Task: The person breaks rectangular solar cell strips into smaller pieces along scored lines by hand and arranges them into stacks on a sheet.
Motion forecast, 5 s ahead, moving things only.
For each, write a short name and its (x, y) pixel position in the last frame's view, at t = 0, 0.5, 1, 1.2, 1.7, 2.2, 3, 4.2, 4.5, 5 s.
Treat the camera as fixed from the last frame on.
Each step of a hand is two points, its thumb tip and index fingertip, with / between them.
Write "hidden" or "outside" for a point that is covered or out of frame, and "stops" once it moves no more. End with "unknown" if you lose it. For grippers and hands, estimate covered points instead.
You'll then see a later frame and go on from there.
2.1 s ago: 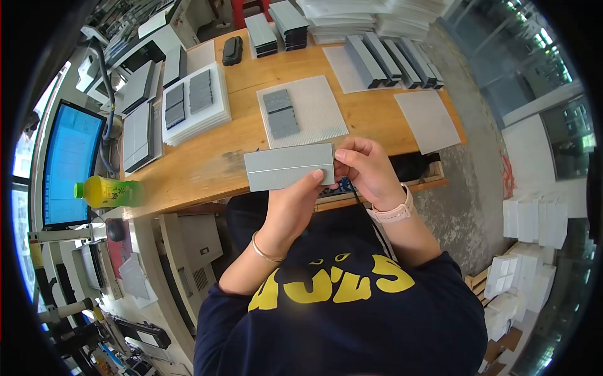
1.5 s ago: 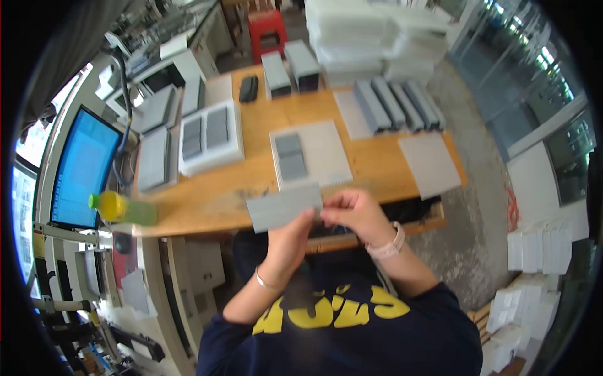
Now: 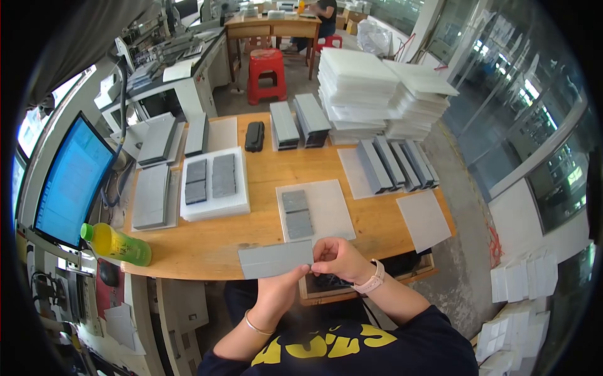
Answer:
gray rectangular solar cell stack: (276, 259) (279, 253) (265, 249) (255, 247) (257, 237) (254, 238) (256, 243) (267, 251) (270, 248) (272, 245)
left hand: (305, 267)/(296, 249) (305, 260)/(300, 247) (288, 252)/(286, 239) (276, 249)/(275, 237) (278, 239)/(276, 230) (274, 240)/(271, 230) (278, 247)/(273, 234) (289, 255)/(280, 241) (294, 254)/(285, 240) (296, 252)/(294, 242)
right hand: (313, 268)/(316, 260) (314, 262)/(311, 258) (316, 250)/(316, 246) (318, 242)/(317, 236) (313, 237)/(312, 230) (318, 245)/(322, 235) (321, 250)/(325, 241) (300, 252)/(296, 250) (304, 253)/(300, 250) (304, 253)/(301, 251)

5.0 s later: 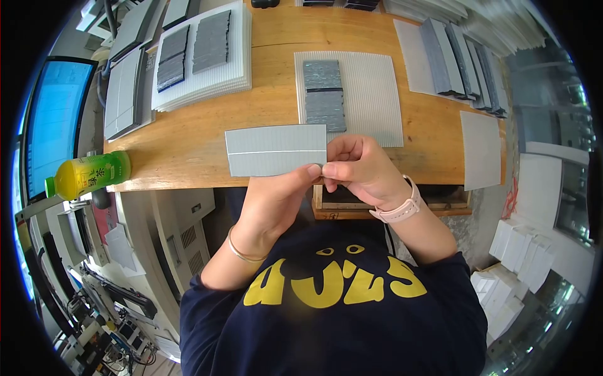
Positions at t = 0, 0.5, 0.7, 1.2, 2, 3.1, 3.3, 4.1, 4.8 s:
gray rectangular solar cell stack: (276, 150) (251, 147) (257, 142) (255, 133) (274, 130) (238, 159) (239, 159) (268, 150) (275, 156)
left hand: (315, 168)/(314, 147) (291, 156)/(288, 137) (297, 153)/(294, 130) (293, 140)/(287, 118) (317, 127)/(306, 108) (276, 154)/(262, 135) (276, 157)/(262, 136) (305, 163)/(298, 139) (310, 172)/(306, 147)
right hand: (327, 169)/(324, 164) (342, 150)/(348, 141) (348, 142)/(348, 135) (348, 134)/(343, 109) (336, 144)/(353, 86) (337, 136)/(340, 118) (337, 134)/(342, 114) (320, 160)/(315, 151) (324, 172)/(318, 166)

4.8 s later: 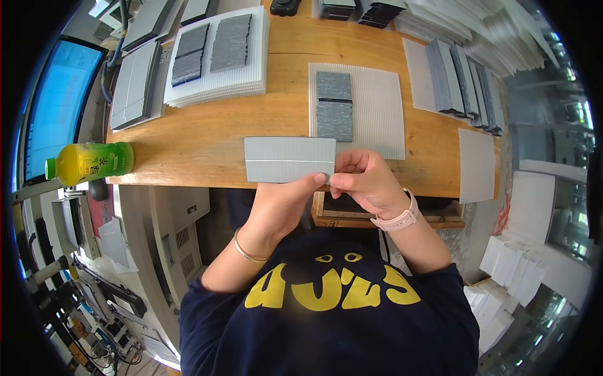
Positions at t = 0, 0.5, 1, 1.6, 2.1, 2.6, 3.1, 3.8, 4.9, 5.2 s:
gray rectangular solar cell stack: (289, 160) (266, 151) (272, 138) (334, 53) (348, 42) (337, 47) (329, 48) (336, 57) (341, 50) (338, 50)
left hand: (322, 177)/(319, 153) (302, 161)/(297, 138) (307, 149)/(301, 127) (368, 78)/(364, 60) (372, 63)/(368, 47) (364, 65)/(361, 53) (358, 63)/(351, 56) (356, 67)/(351, 56) (363, 70)/(360, 54) (361, 67)/(358, 55)
right hand: (334, 178)/(329, 172) (348, 156)/(354, 148) (350, 147)/(353, 138) (386, 80)/(376, 71) (391, 65)/(382, 61) (380, 69)/(372, 65) (377, 67)/(374, 62) (369, 71)/(369, 68) (376, 73)/(371, 65) (375, 71)/(368, 65)

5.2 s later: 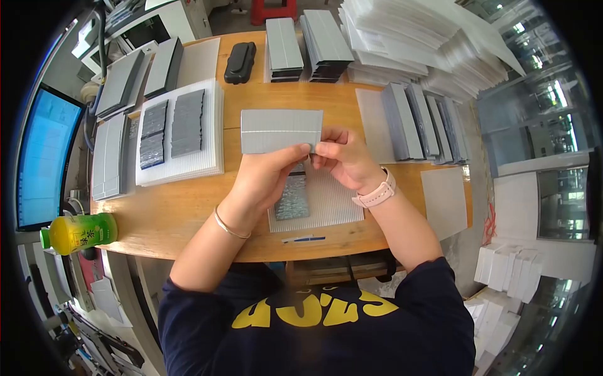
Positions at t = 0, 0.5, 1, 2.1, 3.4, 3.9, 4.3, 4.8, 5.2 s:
gray rectangular solar cell stack: (281, 131) (280, 129) (275, 130) (258, 119) (280, 128) (276, 127) (284, 132) (282, 133) (280, 128)
narrow gray solar cell piece: (318, 131) (319, 129) (319, 131) (331, 146) hidden hidden hidden hidden hidden
left hand: (303, 147)/(301, 132) (302, 147)/(299, 130) (300, 146)/(297, 132) (282, 131)/(280, 120) (301, 146)/(299, 132) (301, 141)/(295, 130) (304, 147)/(299, 139) (306, 144)/(300, 134) (305, 142)/(300, 124)
right hand: (319, 147)/(313, 140) (318, 146)/(315, 141) (320, 147)/(317, 144) (342, 149)/(343, 138) (318, 146)/(313, 142) (325, 140)/(321, 134) (318, 146)/(317, 140) (314, 147)/(314, 139) (317, 144)/(312, 137)

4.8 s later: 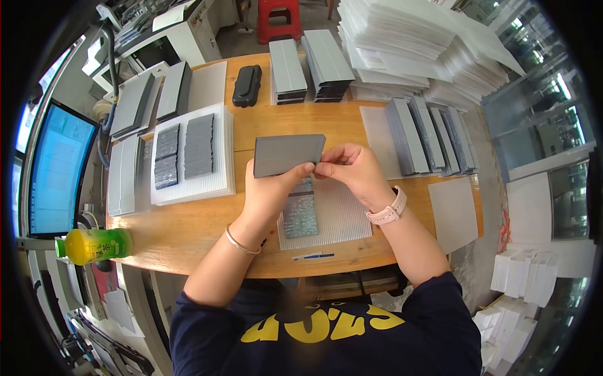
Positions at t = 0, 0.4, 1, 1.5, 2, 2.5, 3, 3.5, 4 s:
gray rectangular solar cell stack: (287, 155) (285, 151) (270, 144) (262, 138) (266, 140) (289, 151) (292, 153) stops
narrow gray solar cell piece: (319, 149) (318, 150) (340, 140) (339, 172) (339, 172) hidden hidden hidden hidden
left hand: (311, 165)/(305, 156) (309, 164)/(304, 146) (294, 155)/(291, 140) (283, 147)/(281, 137) (288, 150)/(283, 139) (311, 168)/(306, 148) (310, 168)/(307, 151) (312, 169)/(310, 152) (312, 168)/(305, 159)
right hand: (319, 167)/(319, 160) (321, 165)/(316, 158) (340, 157)/(344, 152) (355, 176)/(354, 166) (353, 174)/(354, 164) (323, 168)/(321, 157) (327, 170)/(321, 164) stops

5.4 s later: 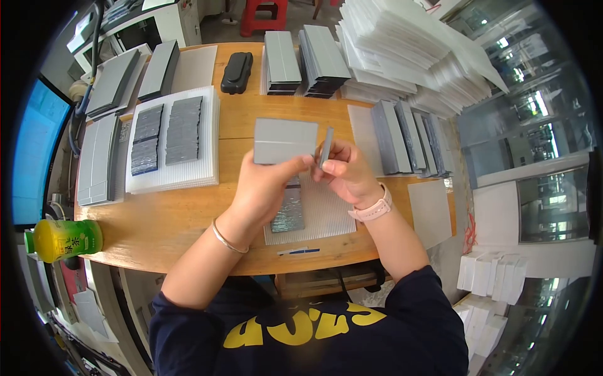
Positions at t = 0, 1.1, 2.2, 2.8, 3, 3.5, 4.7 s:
gray rectangular solar cell stack: (285, 141) (264, 129) (286, 137) (293, 140) stops
narrow gray solar cell piece: (326, 148) (326, 174) hidden hidden hidden hidden hidden
left hand: (307, 158)/(304, 145) (286, 142)/(282, 132) unknown
right hand: (325, 163)/(322, 159) (340, 181)/(340, 169) (319, 149)/(311, 145) (323, 157)/(313, 153) (324, 156)/(315, 151) (317, 158)/(316, 151) (317, 161)/(314, 152)

